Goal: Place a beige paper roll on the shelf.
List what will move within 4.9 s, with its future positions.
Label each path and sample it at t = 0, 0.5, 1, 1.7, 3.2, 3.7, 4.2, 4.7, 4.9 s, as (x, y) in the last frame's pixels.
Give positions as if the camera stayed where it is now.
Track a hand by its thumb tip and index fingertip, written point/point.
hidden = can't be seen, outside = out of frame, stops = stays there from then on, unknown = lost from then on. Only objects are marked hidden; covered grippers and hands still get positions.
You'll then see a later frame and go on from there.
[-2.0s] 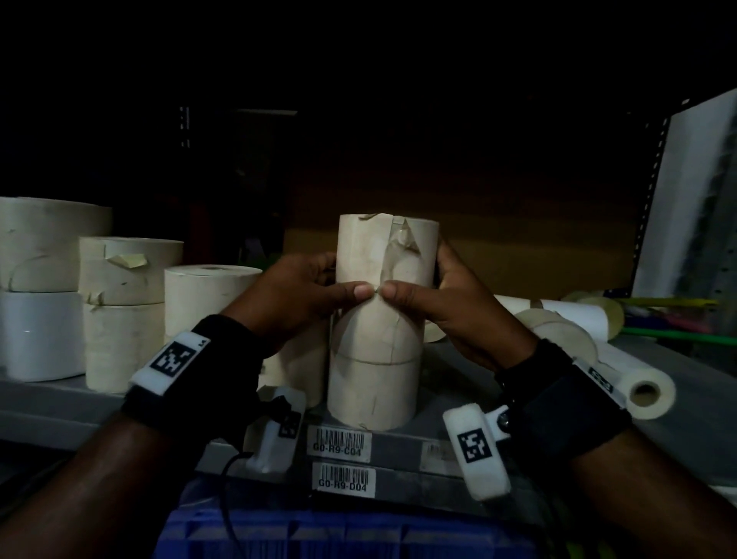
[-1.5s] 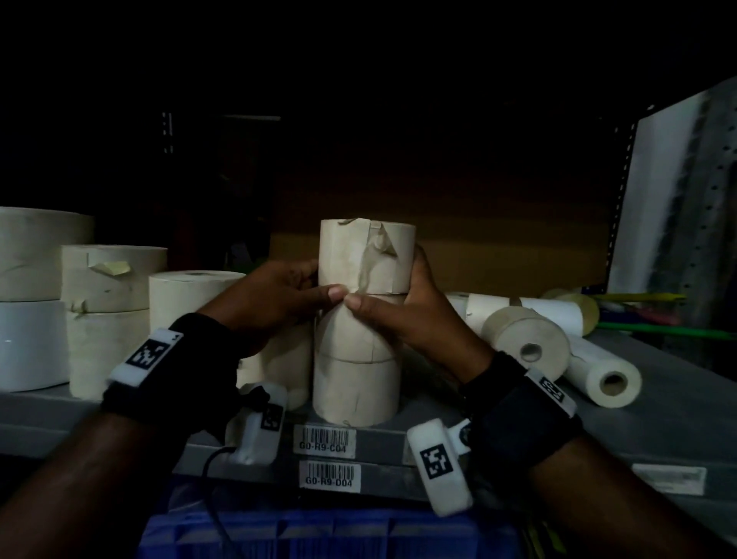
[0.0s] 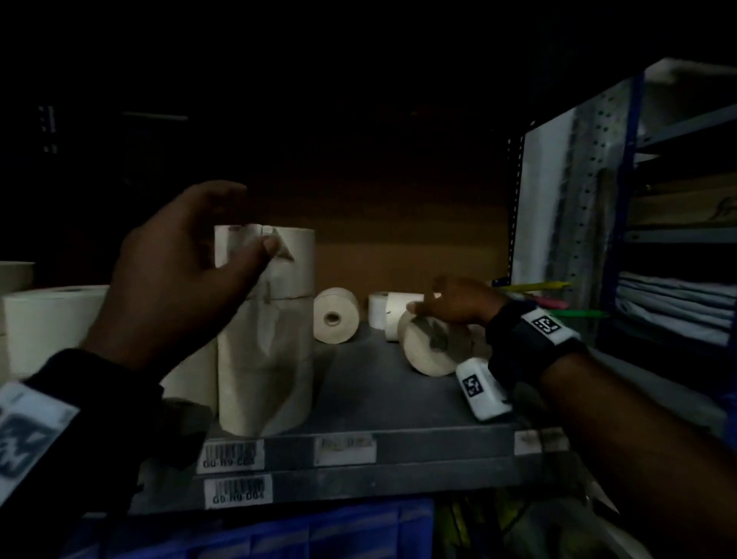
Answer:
yellowish beige paper roll: (435, 340) (412, 338) (416, 371) (365, 387) (356, 382) (363, 384) (364, 382) (373, 387) (373, 387)
left hand: (277, 242)/(246, 188) (392, 393)/(387, 369) (373, 432)/(370, 414) (342, 417)/(342, 410) (367, 433)/(322, 440) (360, 433)/(323, 433) (351, 407)/(331, 409) (386, 370)/(371, 364) (389, 358)/(358, 364)
right hand: (406, 304)/(433, 287) (376, 315)/(398, 298) (418, 388)/(411, 348) (369, 366)/(372, 328) (358, 419)/(379, 343) (356, 423)/(377, 341) (359, 409)/(376, 337) (400, 335)/(395, 316) (384, 284)/(386, 277)

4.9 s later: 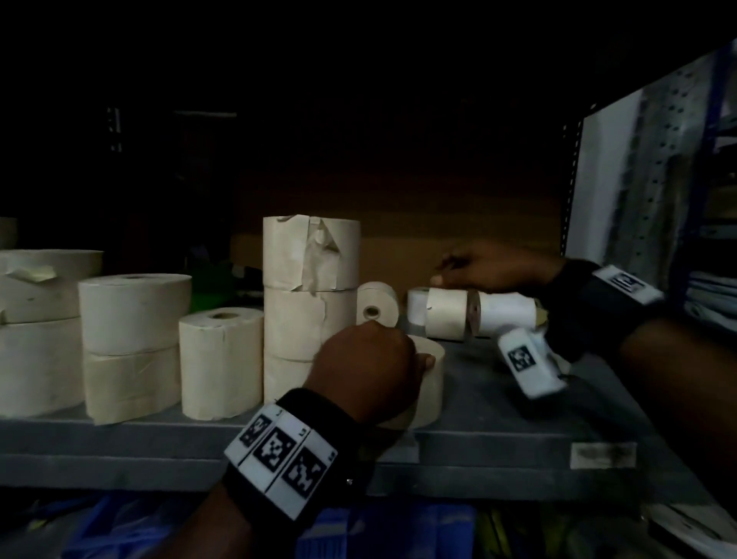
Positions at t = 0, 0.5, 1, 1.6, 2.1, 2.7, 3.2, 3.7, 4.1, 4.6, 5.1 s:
pale beige paper roll: (377, 305) (372, 299) (371, 306) (357, 320) (357, 315) (421, 313) (410, 314) (407, 323) stops
left hand: (435, 356)/(401, 360) (441, 343)/(412, 331) (436, 346)/(405, 342) (435, 351)/(412, 350) (437, 354)/(416, 351) (413, 380)/(404, 379) (399, 371)/(374, 356) (399, 369)/(377, 364) (410, 364)/(387, 373) (406, 365)/(381, 355) (404, 365)/(370, 339)
right hand: (429, 278)/(430, 271) (373, 305)/(380, 276) (366, 300)/(367, 287) (343, 315)/(344, 301) (362, 333)/(363, 316) (417, 325)/(421, 312) (413, 319)/(407, 301) (407, 320)/(398, 289) (425, 367)/(412, 315) (431, 363)/(412, 316) (426, 349)/(405, 324)

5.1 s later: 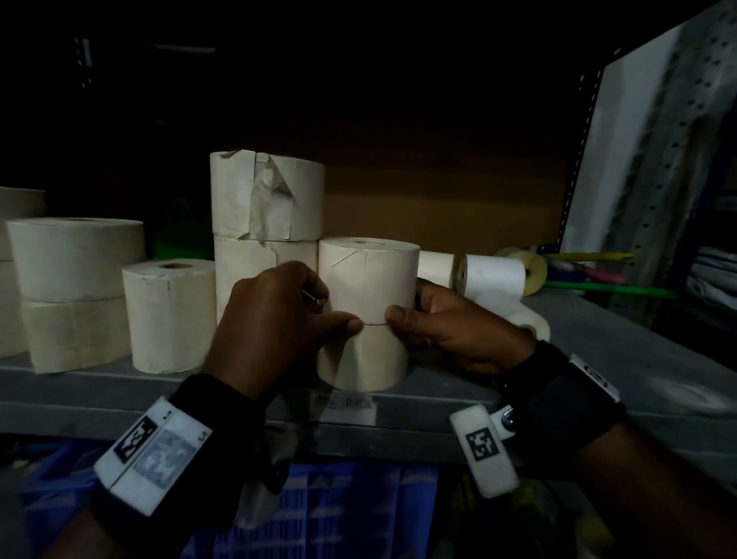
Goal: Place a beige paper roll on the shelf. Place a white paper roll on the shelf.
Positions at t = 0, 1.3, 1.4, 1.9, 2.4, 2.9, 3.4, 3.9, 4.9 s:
pale beige paper roll: (368, 280) (395, 283) (396, 282) (385, 296) stops
wide white paper roll: (492, 278) (492, 278) (492, 278) (492, 278) (484, 276) (501, 286) (504, 289) (503, 284) (475, 346)
left hand: (362, 326)/(328, 297) (404, 274)/(399, 240) (404, 274)/(399, 242) (435, 242)/(394, 256) (439, 243)/(396, 256) (440, 240)/(405, 252) (444, 242)/(406, 246) (456, 239)/(406, 251) (434, 267)/(400, 248)
right hand: (389, 309)/(373, 284) (360, 323)/(366, 281) (359, 322)/(366, 281) (505, 223)/(489, 217) (502, 265)/(496, 234) (482, 290)/(474, 284) (476, 288)/(474, 276) (500, 291)/(501, 264) (524, 364)/(444, 310)

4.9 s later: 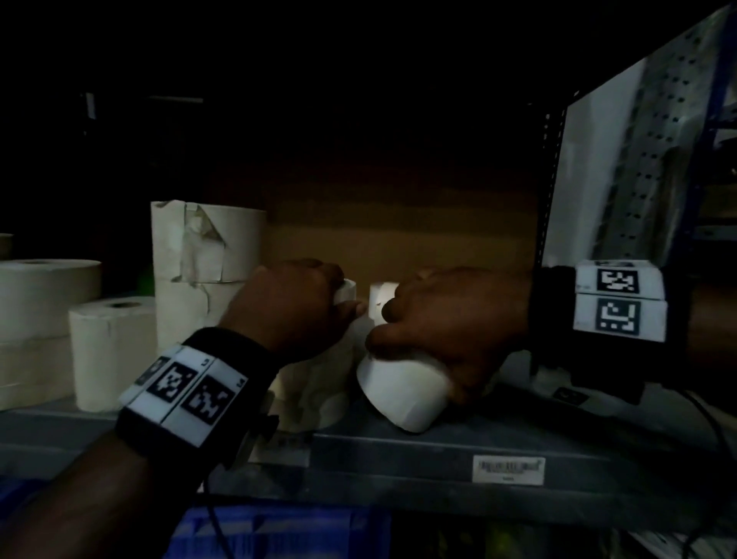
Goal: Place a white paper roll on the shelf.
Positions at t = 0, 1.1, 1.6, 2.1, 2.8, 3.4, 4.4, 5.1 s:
wide white paper roll: (409, 384) (394, 377) (401, 367) outside (46, 213) (71, 240) (84, 259) (104, 260)
left hand: (367, 305)/(342, 286) (348, 310)/(356, 277) (314, 353)/(307, 312) outside (11, 193)/(42, 166) (43, 213)/(62, 186) (79, 326)/(65, 181) (83, 324)/(75, 182)
right hand: (452, 403)/(378, 347) (362, 403)/(424, 314) (391, 396)/(426, 312) outside/(28, 152) outside/(82, 148) (26, 237)/(102, 225) (48, 268)/(88, 246) (64, 260)/(112, 253)

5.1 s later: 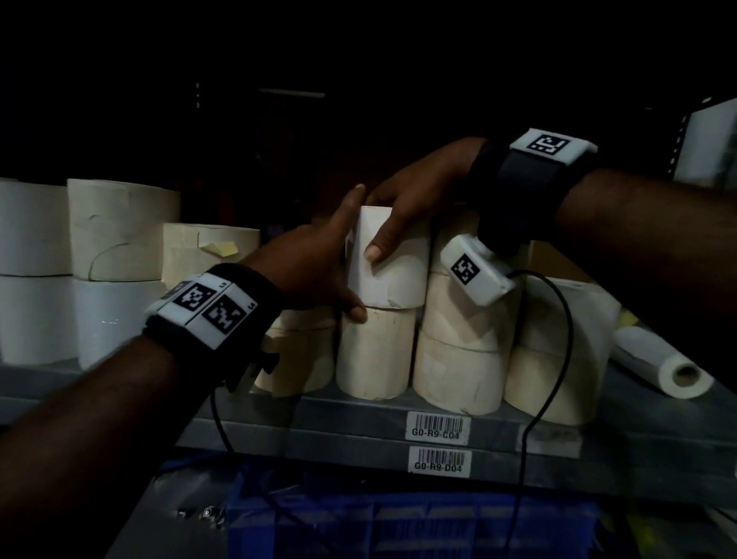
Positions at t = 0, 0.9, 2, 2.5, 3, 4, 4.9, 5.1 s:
wide white paper roll: (388, 258) (435, 87) (646, 370) (646, 374) (650, 377) (651, 374) (656, 383) (656, 383)
left hand: (367, 319)/(356, 183) (438, 233)/(390, 165) (529, 334)/(435, 224) (525, 346)/(431, 224) (523, 348)/(441, 215) (715, 410)/(615, 316) outside/(674, 337) (682, 310)/(666, 316)
right hand: (369, 258)/(370, 250) (430, 64)/(444, 29) (634, 363)/(626, 310) (648, 373)/(625, 330) (664, 385)/(632, 333) (661, 405)/(648, 338) (604, 291)/(590, 278) unknown

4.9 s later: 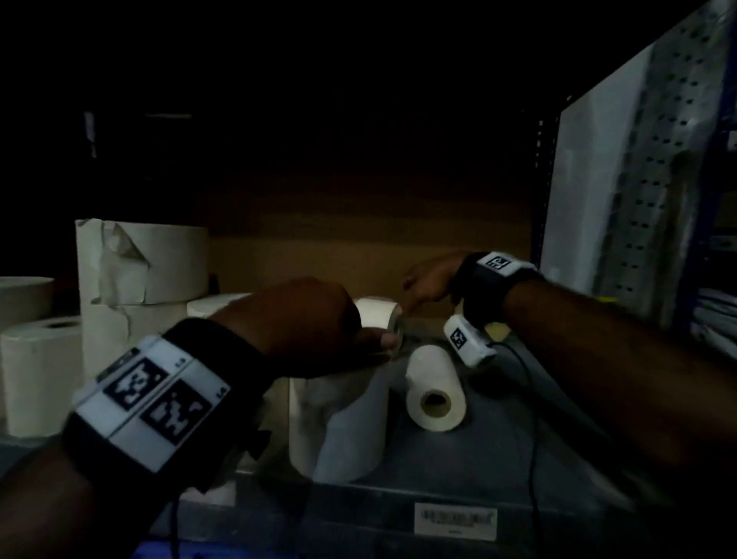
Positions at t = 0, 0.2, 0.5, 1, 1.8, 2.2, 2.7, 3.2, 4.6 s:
small cream paper roll: (378, 317) (380, 319) (384, 322) (368, 321) (290, 157) (207, 184) (213, 206) (225, 216) (197, 282)
left hand: (397, 341)/(330, 361) (382, 328)/(342, 335) unknown

